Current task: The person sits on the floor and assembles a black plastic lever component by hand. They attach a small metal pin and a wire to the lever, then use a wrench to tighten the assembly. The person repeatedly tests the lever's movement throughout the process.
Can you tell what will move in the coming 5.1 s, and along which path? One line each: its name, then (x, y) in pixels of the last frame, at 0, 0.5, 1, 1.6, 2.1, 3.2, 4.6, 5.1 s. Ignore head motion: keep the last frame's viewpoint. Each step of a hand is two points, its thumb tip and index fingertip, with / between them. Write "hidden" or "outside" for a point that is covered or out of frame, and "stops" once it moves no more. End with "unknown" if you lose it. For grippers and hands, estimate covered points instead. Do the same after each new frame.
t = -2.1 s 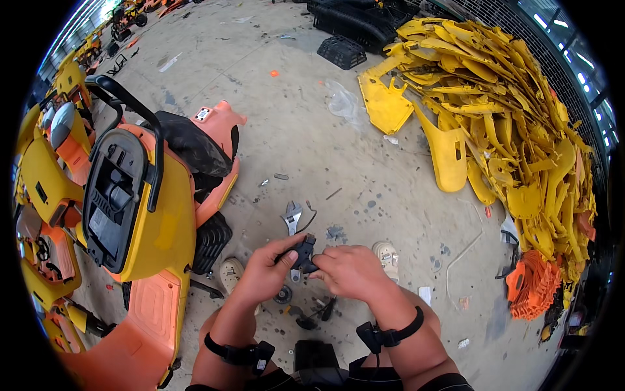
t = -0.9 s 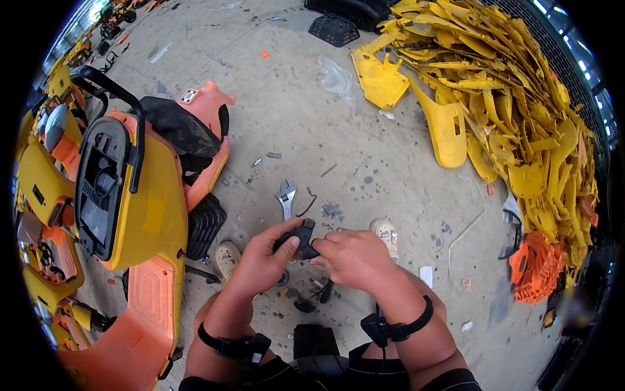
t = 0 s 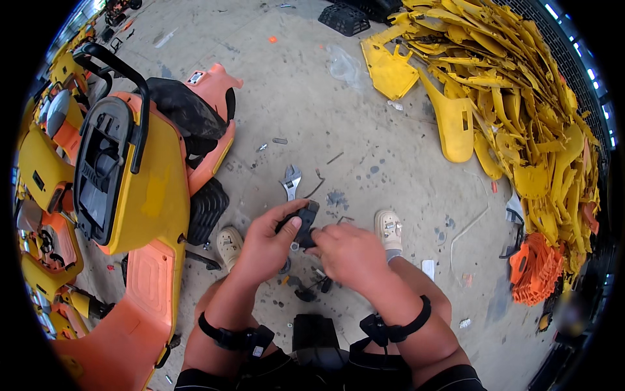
left hand: (297, 219)/(304, 203) (296, 220)/(305, 206) (301, 221)/(309, 207) (301, 223)/(307, 208) (303, 225)/(310, 208) (304, 229)/(312, 211) (295, 224)/(295, 212) (292, 223)/(289, 208)
right hand: (315, 251)/(322, 242) (319, 256)/(327, 247) (324, 250)/(333, 243) (322, 250)/(331, 242) (323, 250)/(328, 241) (324, 251)/(330, 244) (338, 222)/(346, 205) (369, 204)/(375, 205)

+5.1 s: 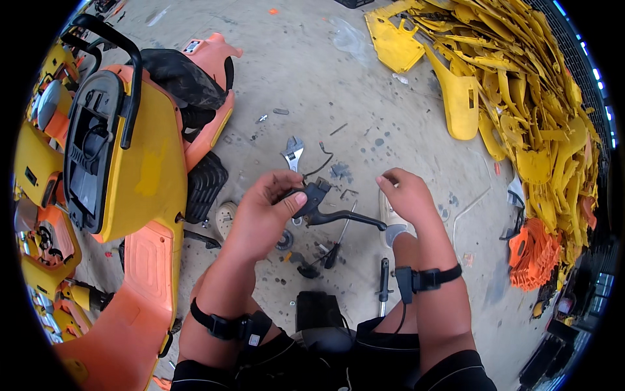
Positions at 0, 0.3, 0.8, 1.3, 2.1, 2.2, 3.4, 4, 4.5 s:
black brake lever with wire: (316, 207) (307, 182) (285, 191) (273, 191) (279, 192) (279, 193) (291, 199) (330, 185) (339, 188)
left hand: (303, 197)/(300, 180) (295, 170)/(292, 156) (264, 181)/(259, 170) (251, 178)/(247, 167) (264, 184)/(257, 175) (265, 185)/(257, 176) (274, 190)/(269, 180) (316, 177)/(309, 165) (330, 184)/(322, 174)
right hand: (381, 177)/(386, 178) (362, 225)/(365, 225) (337, 222)/(339, 224) (339, 195)/(343, 194) (338, 194)/(343, 192) (338, 194)/(343, 193) (357, 182)/(359, 184) (357, 194)/(358, 183) (350, 192)/(350, 186)

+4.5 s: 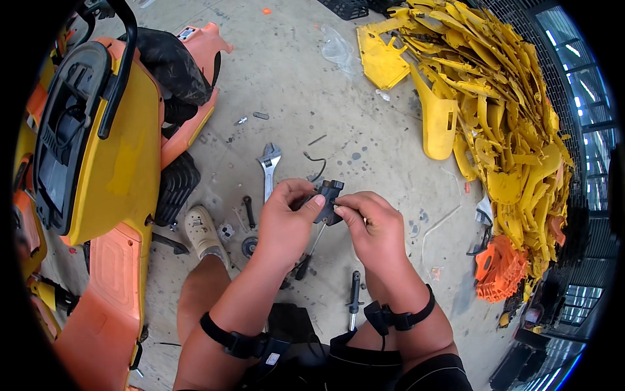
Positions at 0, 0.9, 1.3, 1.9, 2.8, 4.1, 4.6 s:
black brake lever with wire: (329, 204) (321, 205) (315, 205) (315, 203) (331, 204) (249, 150) (239, 163)
left hand: (320, 199)/(311, 188) (307, 194)/(306, 186) (309, 191)/(300, 182) (302, 193)/(306, 192) (325, 231)/(320, 185) (257, 159)/(257, 156) (249, 172)/(243, 168)
right hand: (341, 209)/(343, 203) (357, 195)/(362, 195) (345, 204)/(351, 203) (348, 211)/(336, 178) (350, 207)/(337, 182) (315, 211)/(318, 211) (295, 200)/(299, 199)

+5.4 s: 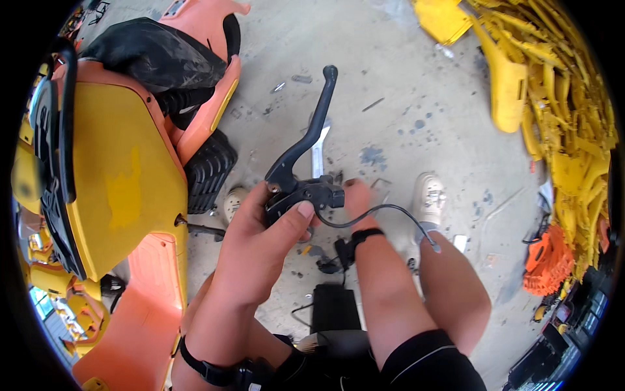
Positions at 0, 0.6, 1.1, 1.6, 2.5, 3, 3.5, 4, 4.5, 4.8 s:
black brake lever with wire: (296, 184) (373, 179) (395, 224) (410, 227) (397, 230) (404, 228) (407, 234) (396, 230) (393, 236) (392, 241)
small metal pin: (370, 199) (400, 259) (426, 258) (422, 257) (411, 260) hidden hidden hidden hidden hidden
left hand: (311, 201)/(308, 190) (382, 224)/(385, 193) (399, 243)/(392, 222) (412, 252)/(405, 234) (400, 256)/(396, 236) (404, 260)/(391, 217) (393, 269)/(399, 223) (394, 260)/(396, 218) (396, 259)/(400, 222) (399, 262)/(400, 225)
right hand: (344, 183)/(347, 183) (398, 269)/(400, 253) (426, 270)/(438, 259) (428, 260)/(438, 255) (417, 267)/(426, 259) (422, 259)/(433, 261) (419, 259)/(431, 261) (412, 260)/(425, 255) (420, 267)/(444, 245) (420, 272)/(444, 258)

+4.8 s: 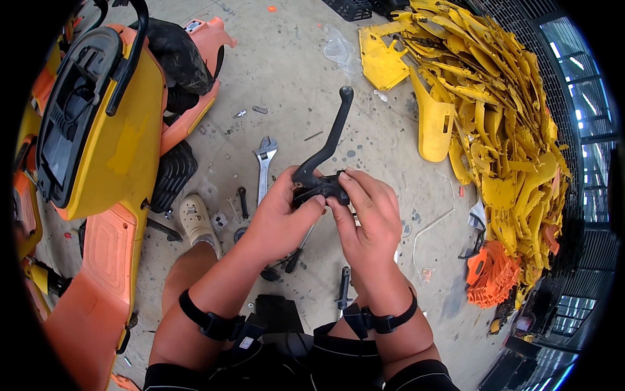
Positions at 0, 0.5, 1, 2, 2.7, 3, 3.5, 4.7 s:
black brake lever with wire: (312, 179) (309, 178) (307, 176) (322, 187) (320, 188) (314, 187) (305, 189) (242, 150)
small metal pin: hidden hidden hidden (326, 204) (325, 204) hidden hidden (312, 224)
left hand: (319, 198)/(319, 177) (318, 198)/(315, 174) (316, 197)/(311, 171) (320, 205)/(314, 179) (318, 205)/(312, 181) (314, 203)/(309, 179) (313, 202)/(312, 186) (256, 158)/(251, 151)
right hand: (334, 201)/(343, 177) (331, 203)/(341, 181) (327, 203)/(339, 180) (333, 206)/(340, 184) (330, 205)/(338, 185) (328, 205)/(333, 183) (327, 211)/(331, 184) (308, 224)/(312, 225)

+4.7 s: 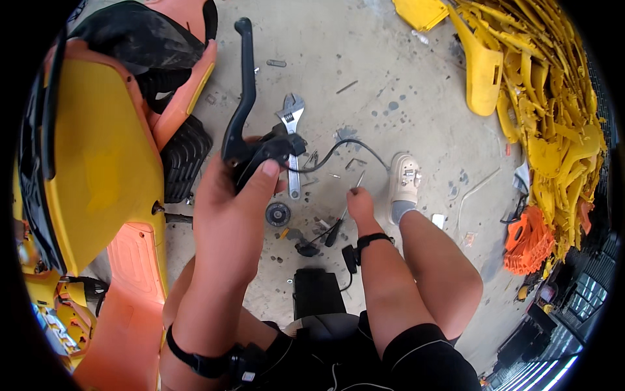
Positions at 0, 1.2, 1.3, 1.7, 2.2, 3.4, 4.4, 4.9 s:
black brake lever with wire: (250, 147) (236, 147) (239, 144) (257, 121) (327, 130) (374, 170) (375, 178) (368, 179)
small metal hex key: (350, 163) (337, 115) (338, 116) (340, 186) hidden (422, 241) (400, 237) (397, 224)
left hand: (272, 158)/(265, 142) (253, 159)/(242, 140) (257, 157)/(247, 140) (275, 137)/(272, 125) (340, 156)/(332, 131) (375, 196)/(371, 163) (377, 208)/(377, 179) (365, 205)/(367, 170)
right hand: (349, 190)/(352, 191) (338, 156)/(343, 158) (337, 156)/(342, 156) (330, 172)/(331, 169) (370, 234)/(372, 223) (411, 201)/(424, 195) (394, 206)/(407, 197) (393, 208)/(406, 196)

